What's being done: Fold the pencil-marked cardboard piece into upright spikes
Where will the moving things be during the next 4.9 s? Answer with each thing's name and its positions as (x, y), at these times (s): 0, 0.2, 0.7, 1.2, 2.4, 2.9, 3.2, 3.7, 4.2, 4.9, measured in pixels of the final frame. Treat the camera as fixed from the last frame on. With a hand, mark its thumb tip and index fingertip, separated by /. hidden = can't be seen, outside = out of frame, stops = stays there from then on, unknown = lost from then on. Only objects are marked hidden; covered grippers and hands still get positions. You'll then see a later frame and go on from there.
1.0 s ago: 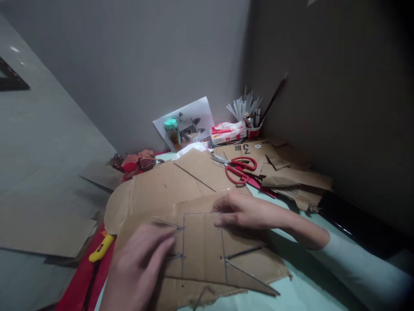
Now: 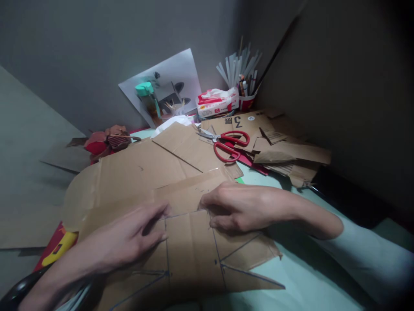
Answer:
pencil-marked spiked cardboard piece: (192, 255) (192, 254) (193, 255) (194, 254) (192, 268) (193, 274) (193, 278) (186, 280) (187, 277) (187, 286)
left hand: (167, 228)/(168, 217) (169, 228)/(171, 217) (171, 227)/(172, 221) (168, 230)/(168, 227) (187, 229)/(190, 228) (186, 227)/(189, 231) (186, 232)/(187, 242) (169, 243)/(170, 265) (163, 248)/(169, 264) (164, 258)/(178, 265)
right hand: (218, 224)/(213, 222) (215, 224)/(209, 221) (211, 220)/(213, 222) (214, 225)/(210, 220) (203, 238)/(206, 232) (202, 236)/(207, 232) (203, 242)/(196, 232) (194, 244)/(194, 244) (208, 238)/(206, 238) (200, 250)/(208, 254)

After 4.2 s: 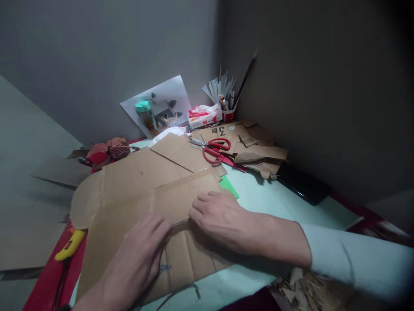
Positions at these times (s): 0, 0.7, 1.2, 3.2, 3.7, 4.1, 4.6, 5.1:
pencil-marked spiked cardboard piece: (183, 254) (183, 261) (178, 225) (175, 212) (190, 219) stops
left hand: (163, 233)/(168, 246) (164, 242)/(176, 248) (158, 212)/(165, 218) unknown
right hand: (200, 225)/(198, 224) (193, 231)/(199, 236) (187, 203)/(193, 206) (193, 170)/(176, 175) (183, 207)/(183, 204) (179, 213)/(184, 207) (206, 207)/(203, 203) (204, 208)/(204, 205)

